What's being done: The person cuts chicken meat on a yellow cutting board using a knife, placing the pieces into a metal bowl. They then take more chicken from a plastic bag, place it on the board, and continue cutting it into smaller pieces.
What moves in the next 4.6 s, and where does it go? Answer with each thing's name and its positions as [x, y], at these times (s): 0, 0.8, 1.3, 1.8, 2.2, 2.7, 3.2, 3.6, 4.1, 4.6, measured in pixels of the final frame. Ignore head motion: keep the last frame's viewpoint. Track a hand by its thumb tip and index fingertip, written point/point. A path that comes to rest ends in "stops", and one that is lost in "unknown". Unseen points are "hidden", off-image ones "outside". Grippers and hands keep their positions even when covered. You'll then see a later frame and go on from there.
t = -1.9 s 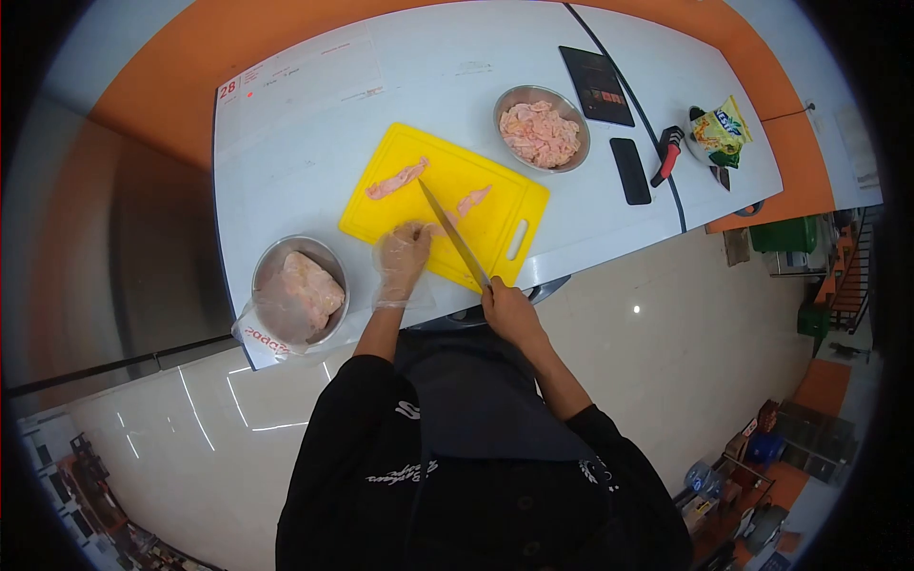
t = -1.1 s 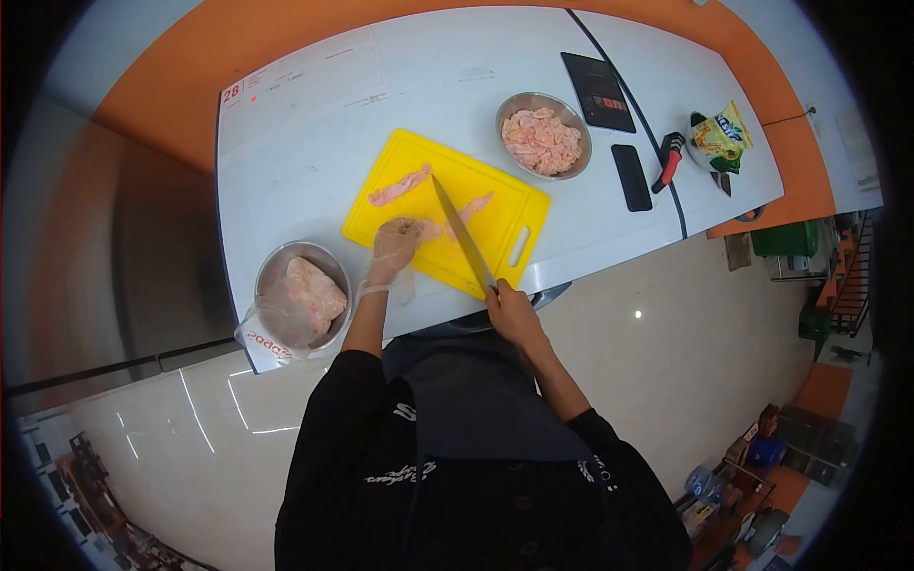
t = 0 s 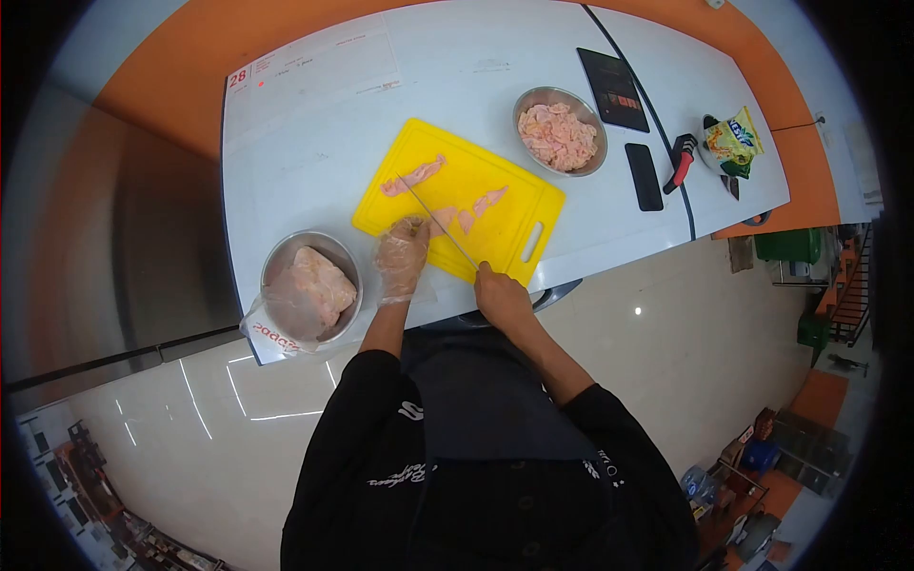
long knife with yellow handle: [456, 243] [480, 266] [533, 263] [506, 296] [554, 263] [509, 252] [485, 228] [489, 229] [488, 229] [495, 234]
small cut pieces of raw chicken: [451, 217] [458, 217] [462, 217] [436, 231] [544, 118] hidden hidden hidden hidden hidden
long strip of raw chicken: [413, 177] [413, 177] [413, 177] [413, 177] [413, 177] [423, 171] [439, 201] [444, 202] [439, 197] [445, 181]
left hand: [425, 224]/[417, 225] [429, 232]/[422, 224] [449, 239]/[440, 222] [443, 232]/[439, 224] [544, 144]/[538, 126] [428, 181]/[432, 160] [445, 209]/[448, 194] [440, 195]/[439, 177] [431, 180]/[423, 177] [454, 165]/[448, 155]
right hand: [480, 280]/[486, 280] [510, 305]/[516, 303] [541, 292]/[541, 300] [521, 316]/[526, 327] [556, 300]/[555, 313] [521, 291]/[524, 296] [505, 265]/[513, 271] [504, 265]/[513, 272] [504, 266]/[512, 272] [511, 268]/[516, 275]

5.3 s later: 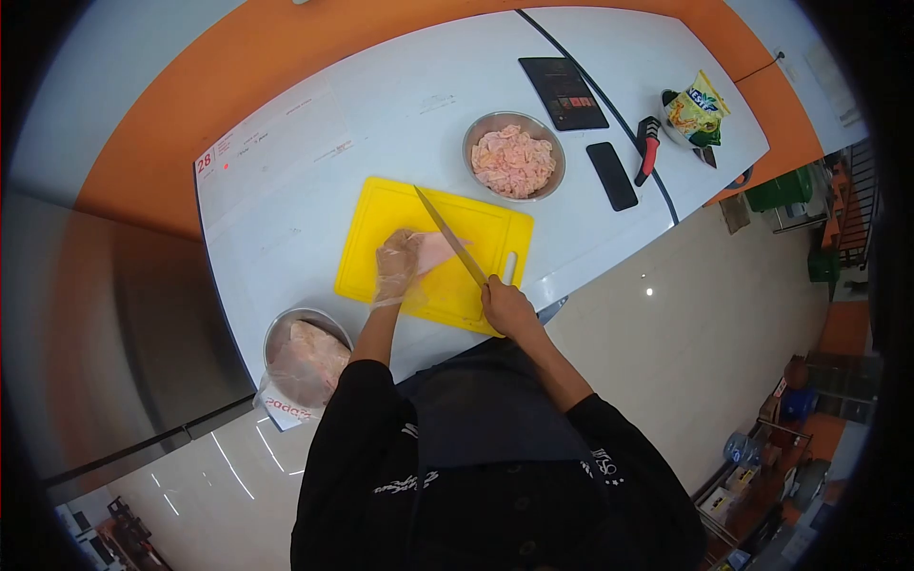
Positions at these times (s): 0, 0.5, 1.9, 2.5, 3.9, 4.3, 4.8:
long knife with yellow handle: [464, 256] [442, 240] [492, 262] [477, 283] [496, 266] [467, 271] [453, 253]
long strip of raw chicken: [431, 251] [431, 251] [431, 257] [410, 267] [447, 245] [429, 258] [431, 258]
left hand: [416, 236]/[413, 235] [419, 238]/[416, 236] [421, 234]/[412, 250] [395, 258]/[383, 245] [453, 227]/[458, 236] [417, 258]/[412, 261] [422, 259]/[419, 256]
right hand: [484, 288]/[493, 292] [462, 274]/[469, 272] [509, 296]/[515, 298] [497, 319]/[504, 323] [506, 297]/[512, 300] [489, 299]/[498, 302] [473, 291]/[482, 293]

